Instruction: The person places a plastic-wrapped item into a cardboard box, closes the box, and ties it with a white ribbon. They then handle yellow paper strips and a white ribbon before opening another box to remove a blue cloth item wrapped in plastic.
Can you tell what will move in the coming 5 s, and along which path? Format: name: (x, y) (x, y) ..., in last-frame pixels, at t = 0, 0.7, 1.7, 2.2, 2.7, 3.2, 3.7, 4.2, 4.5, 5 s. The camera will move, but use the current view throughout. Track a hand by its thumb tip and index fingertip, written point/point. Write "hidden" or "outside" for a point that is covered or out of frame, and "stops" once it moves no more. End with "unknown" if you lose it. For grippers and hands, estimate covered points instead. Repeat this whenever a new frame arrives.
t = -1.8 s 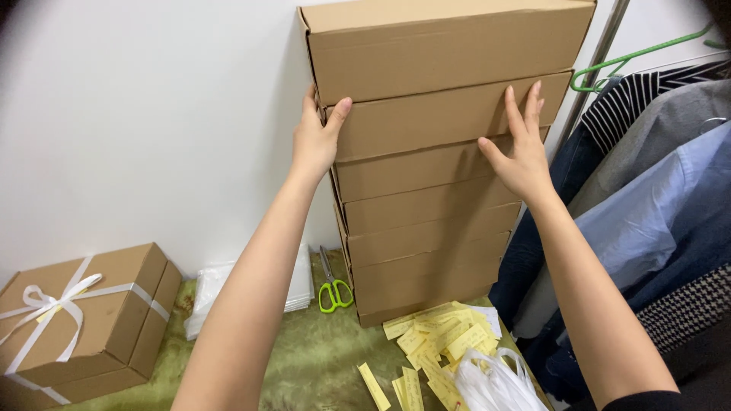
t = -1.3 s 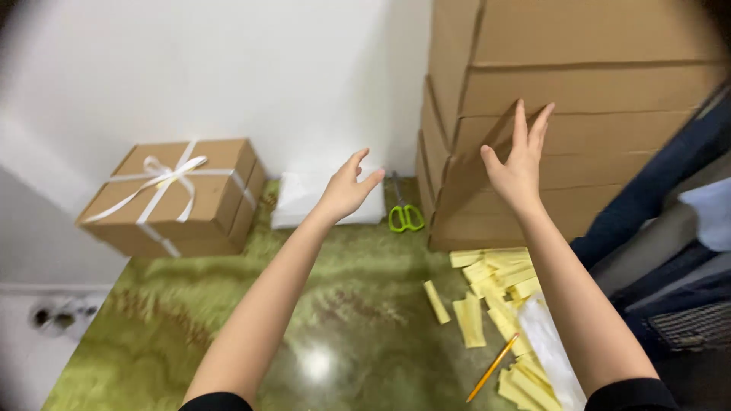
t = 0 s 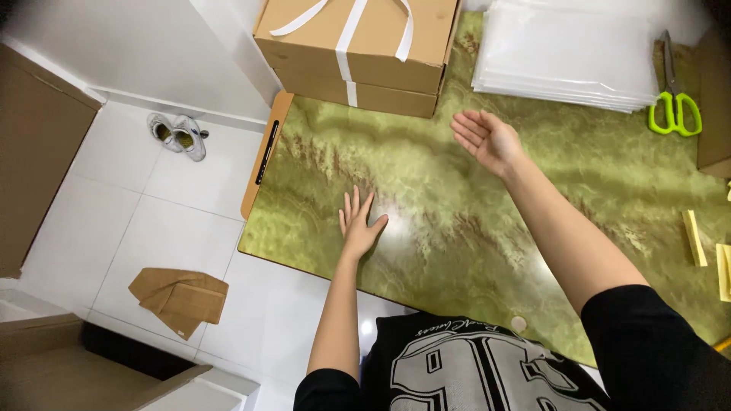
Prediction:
brown cardboard box: (356, 30) (356, 30) (427, 130) (482, 174) (487, 205) stops
white ribbon: (346, 34) (346, 34) (426, 119) (483, 164) (490, 198) stops
yellow paper strip: hidden hidden (429, 130) (496, 186) (510, 215) (510, 215) (511, 203) (519, 201) (551, 189) (652, 238)
left hand: (387, 217)/(373, 192) (381, 188)/(375, 171) (315, 166)/(320, 166) (389, 209)/(375, 204) (388, 211)/(380, 195) (479, 246)/(477, 222) (484, 244)/(482, 219) (486, 245)/(485, 219) (486, 246)/(486, 220) (569, 205)/(565, 199)
right hand: (481, 111)/(465, 112) (462, 43)/(443, 80) (536, 201)/(529, 186) (601, 257)/(590, 233) (615, 234)/(627, 220) (528, 176)/(526, 167) (518, 169)/(523, 165) (522, 178)/(527, 173) (556, 163)/(559, 162) (637, 209)/(639, 206)

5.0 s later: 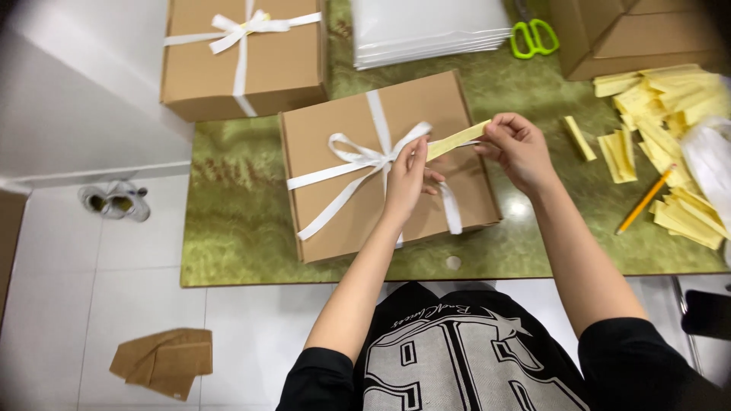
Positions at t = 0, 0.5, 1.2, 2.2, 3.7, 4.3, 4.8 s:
yellow paper strip: (457, 140) (575, 120) (709, 111) outside outside outside outside
left hand: (425, 140)/(430, 137) (527, 142)/(520, 135) (605, 140)/(614, 128) (655, 138)/(651, 111) (648, 151)/(642, 135) (653, 145)/(640, 124) (661, 138)/(657, 118)
right hand: (489, 126)/(492, 123) (564, 122)/(562, 121) (646, 126)/(643, 114) (673, 130)/(662, 115) (672, 151)/(665, 133) (674, 139)/(665, 125) (690, 130)/(684, 117)

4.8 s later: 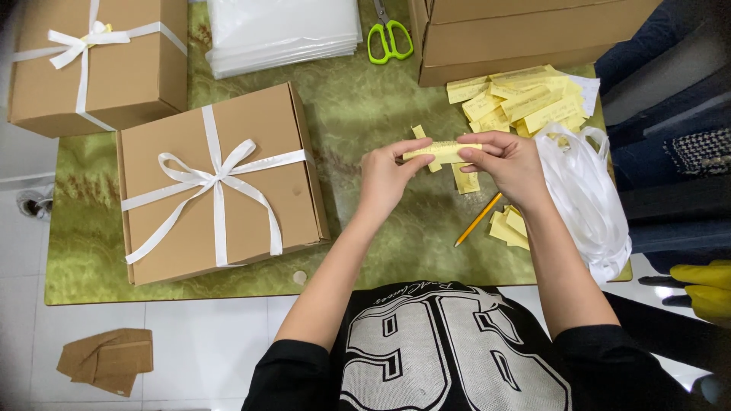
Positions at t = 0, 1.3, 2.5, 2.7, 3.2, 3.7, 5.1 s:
yellow paper strip: (442, 153) (444, 162) (445, 169) (444, 172) (481, 175) (532, 221) (507, 237)
left hand: (431, 162)/(428, 142) (441, 162)/(443, 146) (444, 165)/(444, 158) (444, 169)/(444, 163) (466, 172)/(463, 169) (517, 206)/(513, 205) (287, 197)/(290, 191)
right hand: (462, 153)/(462, 138) (460, 159)/(461, 145) (453, 168)/(450, 161) (452, 173)/(448, 167) (498, 176)/(500, 175) (557, 225)/(563, 234) (359, 194)/(357, 189)

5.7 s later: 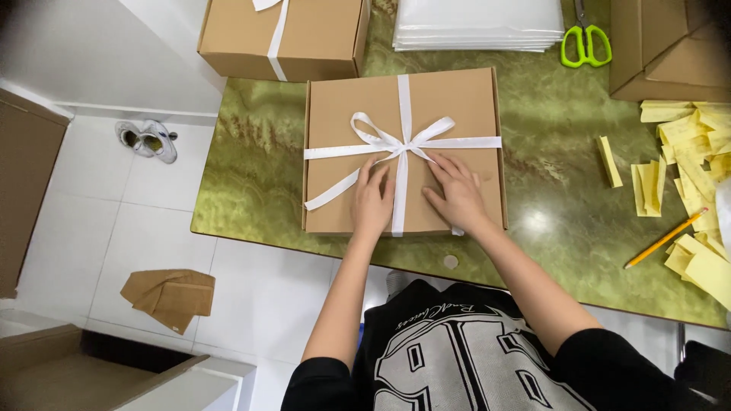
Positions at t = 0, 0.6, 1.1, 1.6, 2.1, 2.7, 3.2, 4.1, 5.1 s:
white ribbon: (405, 146) (393, 149) (391, 152) (405, 145) (405, 148) (409, 149) (488, 139) (479, 134) (472, 137)
left hand: (391, 179)/(386, 168) (288, 181)/(274, 173) (279, 172)/(260, 164) (380, 170)/(383, 164) (376, 165)/(378, 163) (376, 167)/(374, 163) (422, 192)/(421, 179) (422, 191)/(420, 172) (461, 104)/(454, 111)
right hand: (425, 191)/(425, 161) (423, 189)/(424, 165) (425, 186)/(424, 165) (594, 196)/(616, 180) (427, 191)/(432, 185) (413, 173)/(429, 160) (640, 152)/(633, 145) (492, 149)/(496, 139) (481, 162)/(486, 140)

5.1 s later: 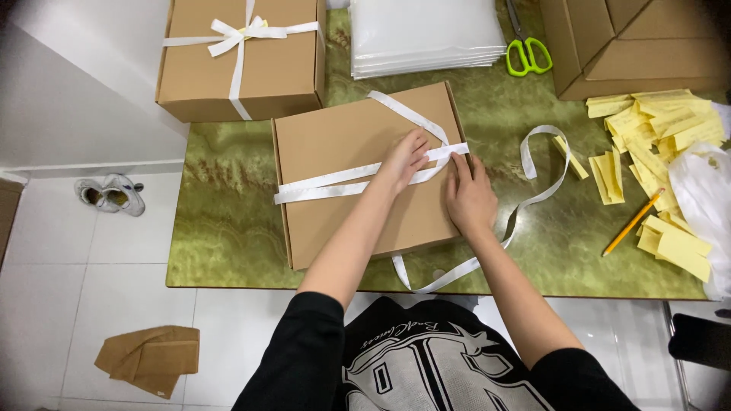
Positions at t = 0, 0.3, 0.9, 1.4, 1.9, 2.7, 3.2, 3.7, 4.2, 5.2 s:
brown cardboard box: (371, 174) (371, 174) (371, 174) (371, 174) (371, 175) (386, 171) (424, 151) (458, 162) (458, 169) (462, 119)
white ribbon: (440, 153) (442, 151) (395, 159) (356, 175) (378, 163) (378, 163) (406, 132) (357, 161) (315, 181) (337, 190)
left hand: (424, 124)/(419, 130) (434, 105)/(434, 115) (336, 60)/(351, 56) (118, 148)/(127, 142) (272, 210)/(282, 211) (297, 191)/(294, 200) (346, 191)/(318, 196) (306, 171)/(309, 168) (299, 185)/(301, 184) (336, 184)/(330, 169)
right hand: (451, 176)/(453, 155) (449, 176)/(452, 155) (450, 178)/(455, 155) (449, 176)/(453, 155) (447, 175)/(453, 153) (528, 202)/(501, 198) (440, 195)/(455, 198) (521, 174)/(510, 173) (530, 181)/(517, 179) (532, 142)/(509, 140)

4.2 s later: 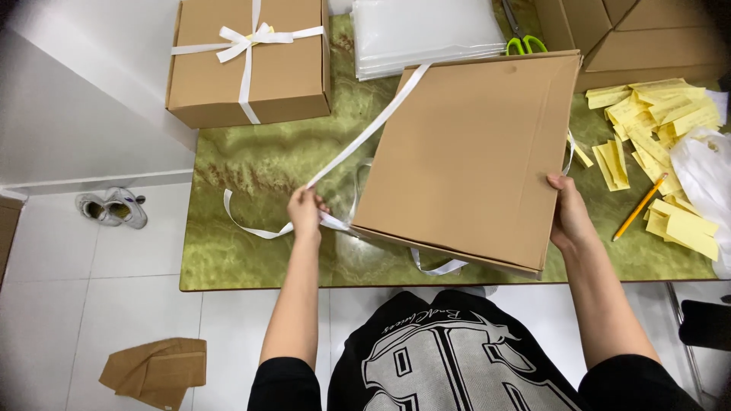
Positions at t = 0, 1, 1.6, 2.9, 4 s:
brown cardboard box: (471, 162) (474, 112) (449, 105) (451, 173) (451, 173)
white ribbon: (326, 183) (348, 190) (320, 218) (383, 371) (435, 341)
left hand: (312, 186)/(313, 185) (349, 182)/(343, 168) (325, 226)/(321, 213) outside outside/(488, 405)
right hand: (545, 169)/(530, 169) (549, 128)/(524, 129) (480, 112)/(477, 136) (450, 224)/(447, 228) (492, 392)/(434, 368)

